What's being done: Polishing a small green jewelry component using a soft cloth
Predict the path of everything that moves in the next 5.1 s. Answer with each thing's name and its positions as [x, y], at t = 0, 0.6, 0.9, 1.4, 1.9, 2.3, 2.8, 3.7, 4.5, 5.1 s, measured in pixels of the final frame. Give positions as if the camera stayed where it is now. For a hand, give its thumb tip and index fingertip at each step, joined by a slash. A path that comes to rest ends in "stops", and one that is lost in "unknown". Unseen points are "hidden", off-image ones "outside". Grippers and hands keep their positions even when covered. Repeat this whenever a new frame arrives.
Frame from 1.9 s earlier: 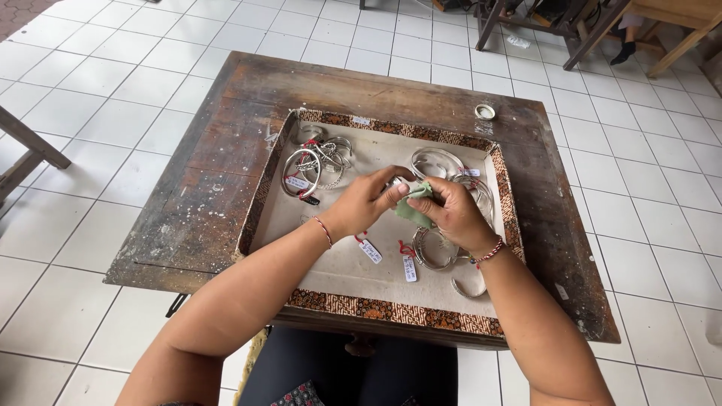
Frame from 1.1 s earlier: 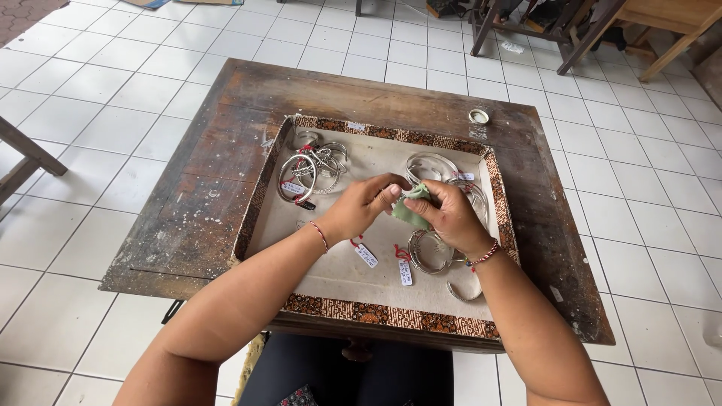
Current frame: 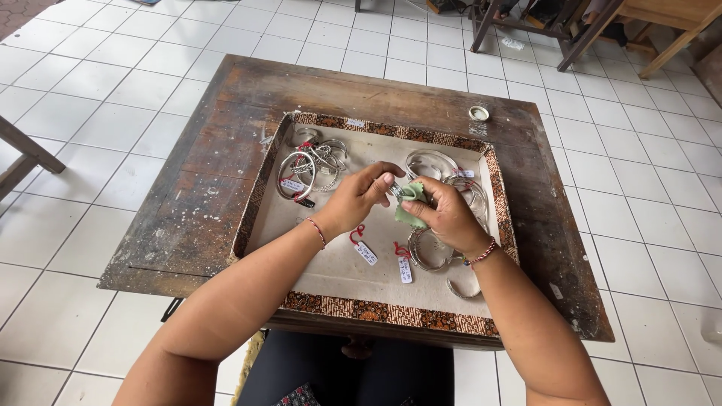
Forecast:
green polishing cloth: [411, 206] [413, 202] [414, 200] [417, 196] [419, 192] [417, 197] [417, 195] [423, 194] [427, 191] [436, 179]
silver cuff bracelet with tags: [397, 192] [401, 184] [397, 182] [399, 181] [400, 177] [400, 182] [401, 174] [402, 175] [399, 172] [381, 166]
left hand: [391, 174]/[402, 173] [395, 177]/[406, 170] [384, 164]/[402, 163] [391, 172]/[401, 168] [409, 197]/[402, 172] [405, 190]/[403, 182] [406, 200]/[406, 187] [408, 204]/[403, 196] [408, 205]/[402, 186] [393, 180]/[387, 178]
right hand: [401, 196]/[402, 197] [407, 193]/[411, 199] [407, 194]/[409, 194] [411, 193]/[412, 190] [409, 193]/[411, 182] [411, 187]/[414, 198] [409, 191]/[415, 183] [413, 185]/[417, 190] [421, 185]/[419, 176] [436, 177]/[439, 167]

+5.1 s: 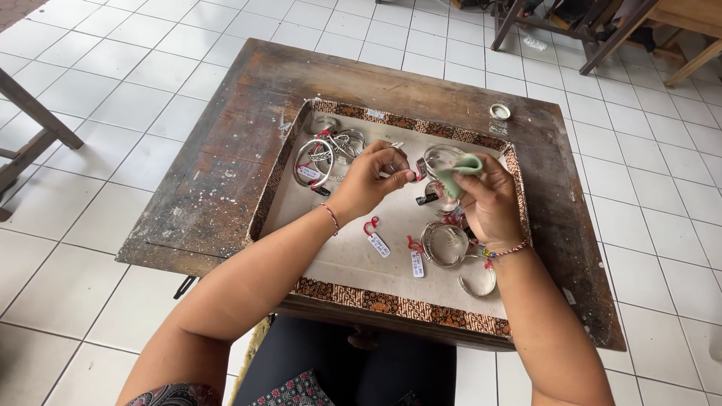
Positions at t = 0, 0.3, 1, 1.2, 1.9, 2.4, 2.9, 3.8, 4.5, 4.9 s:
green polishing cloth: [456, 175] [431, 189] [440, 183] [432, 190] [438, 185] [424, 192] [432, 192] [448, 178] [432, 181] [434, 190]
silver cuff bracelet with tags: [399, 159] [407, 166] [418, 166] [418, 168] [422, 172] [412, 164] [420, 168] [427, 185] [419, 171] [421, 174]
left hand: [411, 174]/[405, 172] [413, 188]/[412, 180] [414, 172]/[422, 169] [415, 171]/[422, 169] [421, 180]/[427, 171] [410, 165]/[422, 151] [417, 168]/[423, 149] [417, 177]/[427, 172] [411, 170]/[417, 162] [410, 170]/[414, 170]
right hand: [456, 173]/[459, 163] [430, 181]/[429, 182] [441, 175]/[437, 175] [433, 185]/[427, 179] [443, 175]/[435, 179] [424, 191]/[425, 170] [424, 183]/[427, 185] [442, 172]/[443, 170] [447, 171]/[438, 169] [439, 183]/[439, 195]

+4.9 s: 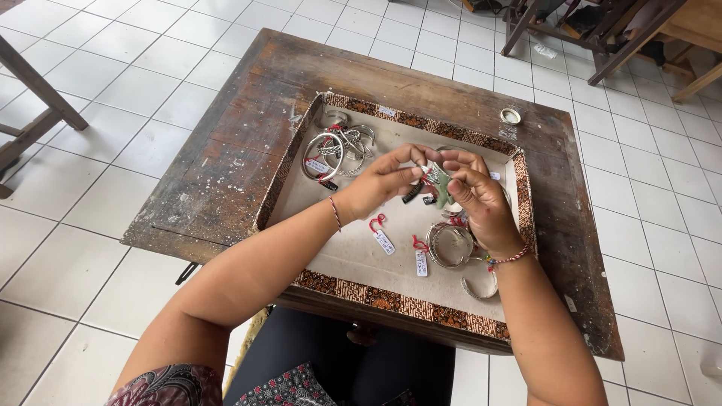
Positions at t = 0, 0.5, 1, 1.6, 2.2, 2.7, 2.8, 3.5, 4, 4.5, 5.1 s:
left hand: [421, 169]/[424, 169] [420, 170]/[421, 171] [420, 170]/[422, 173] [431, 189]/[432, 187] [428, 187]/[428, 188] [428, 181]/[431, 184] [424, 161]/[432, 160] [423, 167]/[429, 181] [420, 162]/[424, 174] [418, 160]/[420, 175] [425, 169]/[431, 183]
right hand: [450, 183]/[449, 195] [450, 183]/[447, 199] [444, 183]/[444, 197] [433, 188]/[436, 203] [434, 190]/[434, 202] [438, 186]/[436, 204] [451, 181]/[446, 201] [444, 183]/[441, 199] [452, 179]/[450, 194] [450, 182]/[448, 195] [456, 181]/[451, 196]

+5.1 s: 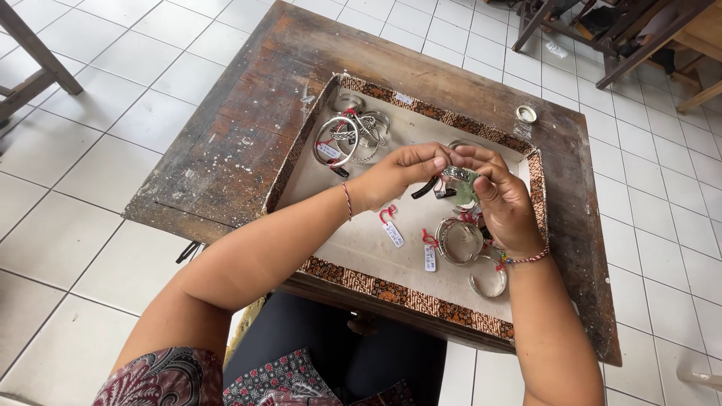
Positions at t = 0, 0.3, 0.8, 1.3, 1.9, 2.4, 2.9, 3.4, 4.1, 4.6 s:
left hand: [445, 161]/[449, 177] [451, 183]/[454, 165] [452, 182]/[450, 170] [451, 180]/[450, 174] [452, 188]/[445, 192] [454, 186]/[443, 201] [455, 183]/[444, 201] [453, 179]/[442, 197] [448, 172]/[452, 175] [447, 180]/[446, 188]
right hand: [478, 177]/[469, 192] [466, 176]/[464, 191] [465, 175]/[463, 190] [476, 169]/[469, 186] [459, 183]/[456, 197] [460, 184]/[459, 200] [460, 184]/[458, 202] [462, 182]/[461, 200] [473, 174]/[470, 194] [467, 178]/[462, 193]

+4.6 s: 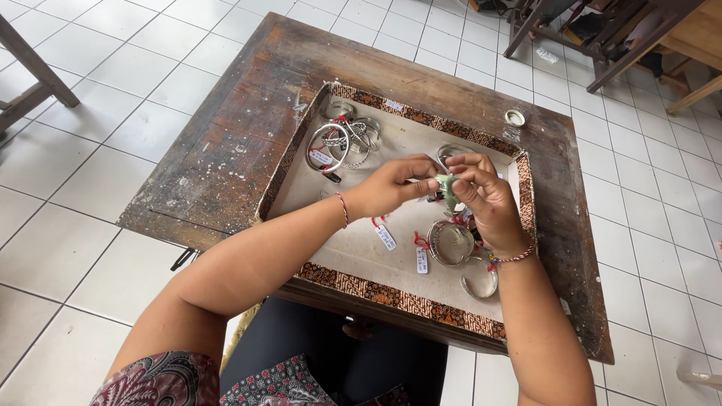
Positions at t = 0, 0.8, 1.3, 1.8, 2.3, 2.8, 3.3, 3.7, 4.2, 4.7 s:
green polishing cloth: [448, 189] [440, 195] [441, 193] [460, 181] [449, 194] stops
left hand: [437, 183]/[437, 191] [439, 188]/[429, 196] [436, 185]/[429, 195] [434, 154]/[427, 177] [444, 175]/[428, 196] [437, 172]/[425, 191] stops
right hand: [456, 180]/[451, 195] [440, 191]/[440, 201] [440, 190]/[440, 199] [471, 174]/[458, 177] [455, 183]/[449, 203] [458, 193]/[451, 204] [456, 192]/[455, 201] [460, 181]/[456, 195] [458, 185]/[457, 200] [453, 187]/[453, 201]

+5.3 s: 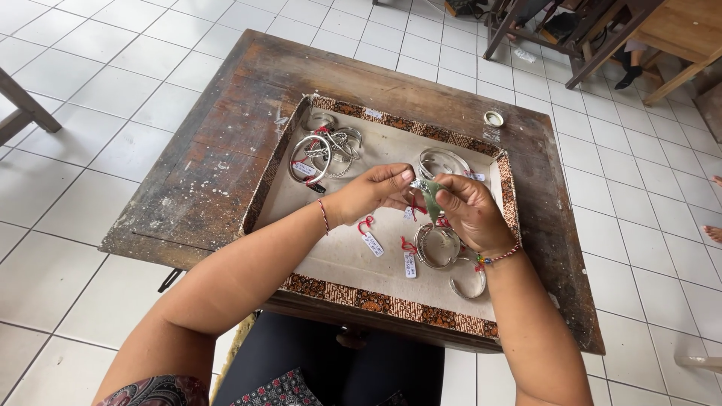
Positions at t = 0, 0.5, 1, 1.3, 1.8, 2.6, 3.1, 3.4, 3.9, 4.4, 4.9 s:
left hand: [414, 172]/[407, 193] [418, 178]/[410, 197] [416, 180]/[411, 198] [417, 180]/[413, 197] [417, 180]/[414, 192] [416, 180]/[421, 182] [413, 178]/[421, 183] [410, 171]/[416, 180] [407, 168]/[416, 180] [407, 168]/[417, 178] [413, 172]/[416, 169]
right hand: [438, 191]/[433, 194] [442, 192]/[439, 202] [435, 192]/[438, 208] [430, 197]/[437, 209] [423, 204]/[429, 205] [422, 196]/[427, 210] [424, 196]/[423, 207] [417, 204]/[416, 203] [413, 204]/[415, 203] [411, 208]/[414, 207] [416, 197]/[418, 197]

